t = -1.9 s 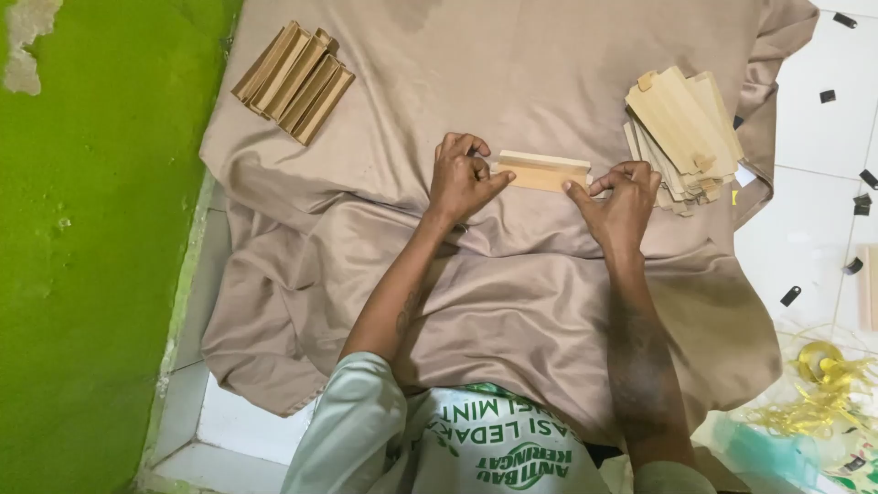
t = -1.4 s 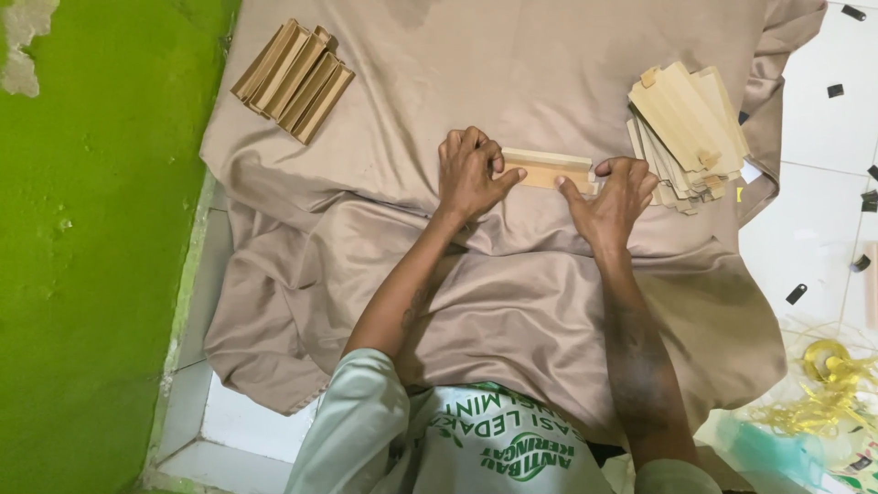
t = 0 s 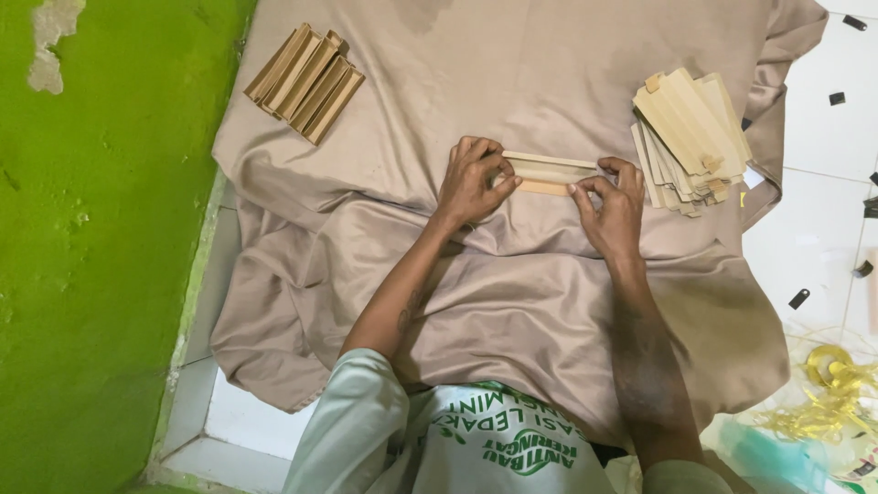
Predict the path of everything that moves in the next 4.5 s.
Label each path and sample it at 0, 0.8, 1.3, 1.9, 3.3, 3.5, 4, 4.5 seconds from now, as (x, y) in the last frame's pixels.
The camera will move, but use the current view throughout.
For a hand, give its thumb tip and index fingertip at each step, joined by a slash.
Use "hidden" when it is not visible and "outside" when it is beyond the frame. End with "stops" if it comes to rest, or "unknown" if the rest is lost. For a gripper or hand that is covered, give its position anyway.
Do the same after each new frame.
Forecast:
left hand: (516, 183)/(508, 176) (514, 189)/(513, 181) (517, 177)/(509, 178) (532, 181)/(506, 156) (522, 208)/(531, 171) (523, 209)/(536, 165) (532, 189)/(521, 173) (524, 182)/(513, 179)
right hand: (571, 187)/(581, 190) (564, 197)/(569, 189) (571, 188)/(576, 187) (547, 189)/(592, 171) (567, 190)/(562, 160) (560, 191)/(557, 182) (561, 188)/(561, 185) (578, 184)/(577, 180)

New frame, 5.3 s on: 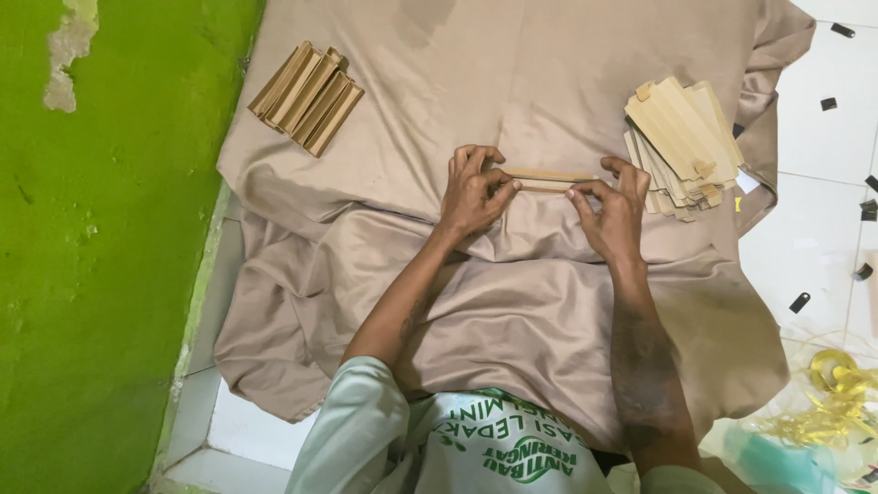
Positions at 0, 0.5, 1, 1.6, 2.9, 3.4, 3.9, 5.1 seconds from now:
left hand: (516, 188)/(509, 188) (521, 188)/(498, 160) (505, 179)/(506, 166) (523, 202)/(522, 183) (517, 199)/(522, 195) (522, 200)/(525, 194) (524, 188)/(532, 175) (527, 195)/(531, 181)
right hand: (571, 194)/(577, 191) (556, 194)/(600, 177) (591, 188)/(602, 176) (565, 205)/(570, 198) (579, 196)/(573, 184) (580, 195)/(574, 186) (581, 194)/(583, 186) (572, 189)/(582, 175)

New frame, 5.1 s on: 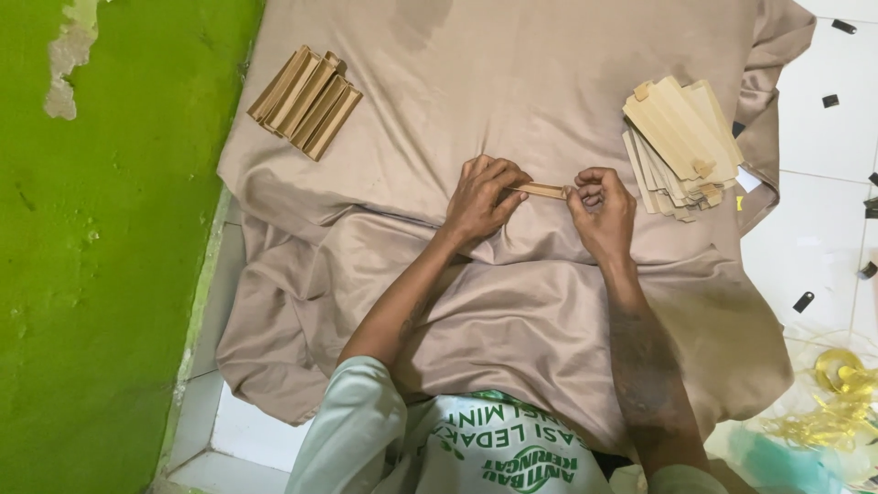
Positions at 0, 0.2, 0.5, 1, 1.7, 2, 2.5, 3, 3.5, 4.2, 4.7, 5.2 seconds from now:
tan cardboard box blank: (539, 191) (539, 189) (541, 193) (531, 164) (543, 187) (542, 185) (541, 187) (538, 193) (546, 194) (548, 195) (524, 160) (327, 113)
left hand: (526, 196)/(530, 182) (527, 198)/(531, 180) (528, 196)/(530, 183) (536, 205)/(522, 178) (522, 197)/(528, 174) (524, 192)/(524, 175) (528, 193)/(528, 178) (532, 203)/(530, 182) (528, 198)/(527, 183) (529, 202)/(525, 182) (492, 175)/(492, 164) (324, 144)/(285, 115)
right hand: (571, 190)/(581, 175) (569, 193)/(583, 172) (568, 195)/(565, 176) (533, 213)/(544, 183) (574, 201)/(575, 182) (584, 197)/(581, 186) (569, 196)/(572, 176) (566, 197)/(573, 173) (558, 206)/(560, 188) (568, 206)/(567, 190) (564, 217)/(583, 172) (564, 214)/(569, 190)

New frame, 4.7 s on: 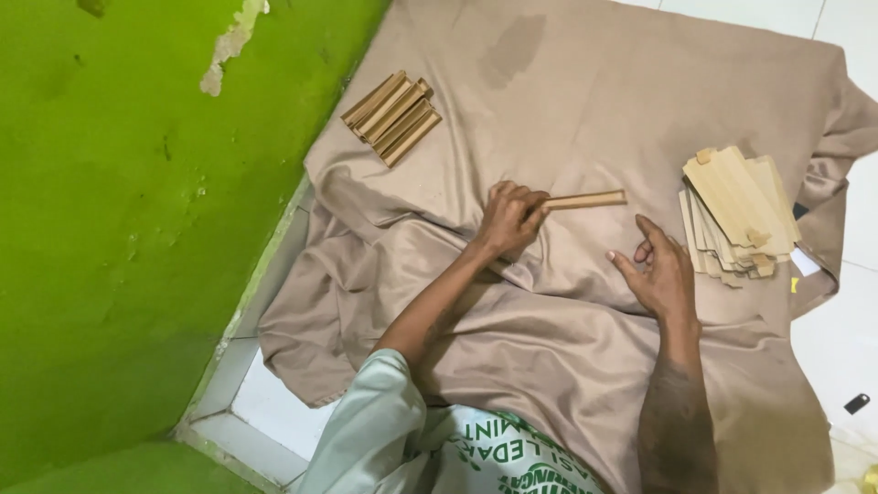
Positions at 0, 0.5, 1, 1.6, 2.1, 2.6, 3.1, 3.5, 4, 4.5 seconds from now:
tan cardboard box blank: (582, 200) (413, 129) (414, 137) stops
tan cardboard box blank: (730, 196) (730, 196) (730, 196) (742, 201) (606, 210) (587, 206) (591, 206) stops
left hand: (548, 210)/(550, 199) (403, 156)/(377, 125) (602, 227)/(596, 180) (597, 227)/(592, 183) (588, 242)/(604, 204) (553, 227)/(549, 207) (556, 233)/(553, 212) (553, 223)/(545, 213) (553, 218)/(549, 208) (557, 213)/(551, 209)
right hand: (611, 260)/(637, 221) (611, 258)/(620, 236) (620, 260)/(629, 242) (727, 236)/(731, 232) (609, 240)/(605, 232) (613, 247)/(627, 235) (625, 240)/(615, 228) (631, 241)/(630, 235) (632, 236)/(634, 236) (621, 237)/(628, 233)

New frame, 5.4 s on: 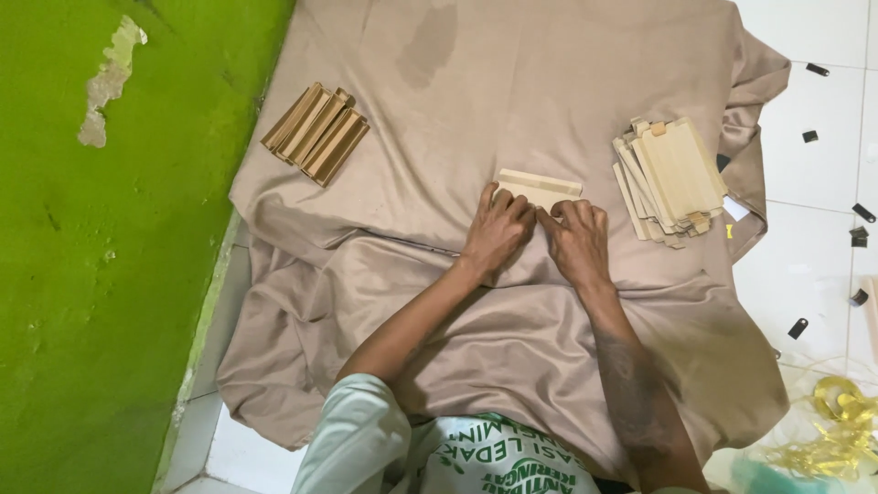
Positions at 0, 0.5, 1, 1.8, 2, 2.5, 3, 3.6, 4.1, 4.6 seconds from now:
tan cardboard box blank: (539, 192) (536, 194) (535, 191) (528, 194) (531, 195) (534, 201) (534, 198) (534, 201) (528, 210) (527, 210)
left hand: (532, 218)/(532, 213) (504, 224)/(498, 210) (501, 207)/(499, 203) (498, 204)/(497, 206) (503, 206)/(495, 209) (525, 217)/(496, 208) (499, 206)/(493, 192) (502, 212)/(494, 205) (502, 215)/(498, 196) (502, 218)/(512, 209)
right hand: (551, 222)/(537, 217) (570, 234)/(564, 226) (564, 222)/(559, 213) (558, 222)/(560, 209) (565, 216)/(568, 213) (553, 212)/(588, 201) (573, 207)/(592, 194) (561, 220)/(570, 225) (552, 215)/(560, 182) (539, 227)/(537, 212)

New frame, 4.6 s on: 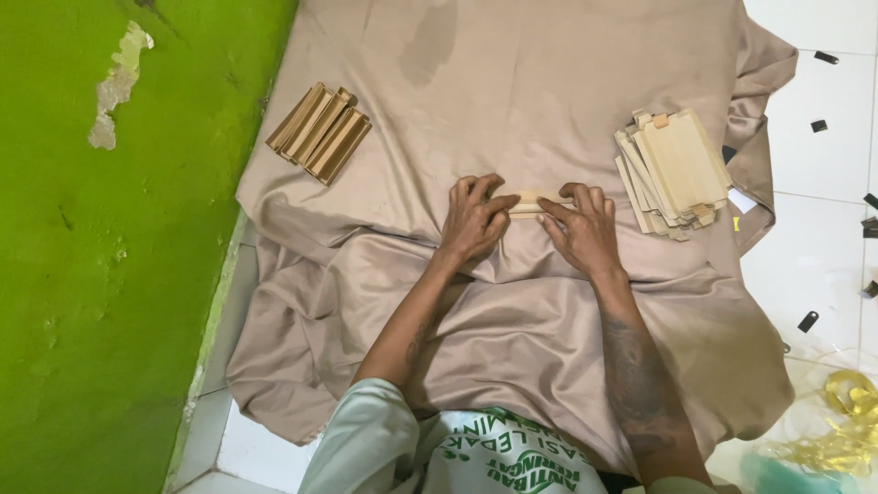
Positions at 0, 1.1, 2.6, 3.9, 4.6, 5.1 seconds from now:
tan cardboard box blank: (530, 204) (529, 210) (534, 216) (533, 224) (527, 225) (539, 226)
left hand: (505, 213)/(515, 204) (497, 209)/(499, 202) (507, 206)/(501, 205) (493, 226)/(493, 221) (502, 239)/(509, 218) (510, 210)/(502, 189)
right hand: (542, 221)/(540, 207) (566, 210)/(563, 205) (565, 223)/(558, 214) (578, 234)/(557, 229) (554, 247)/(542, 227) (566, 227)/(563, 210)

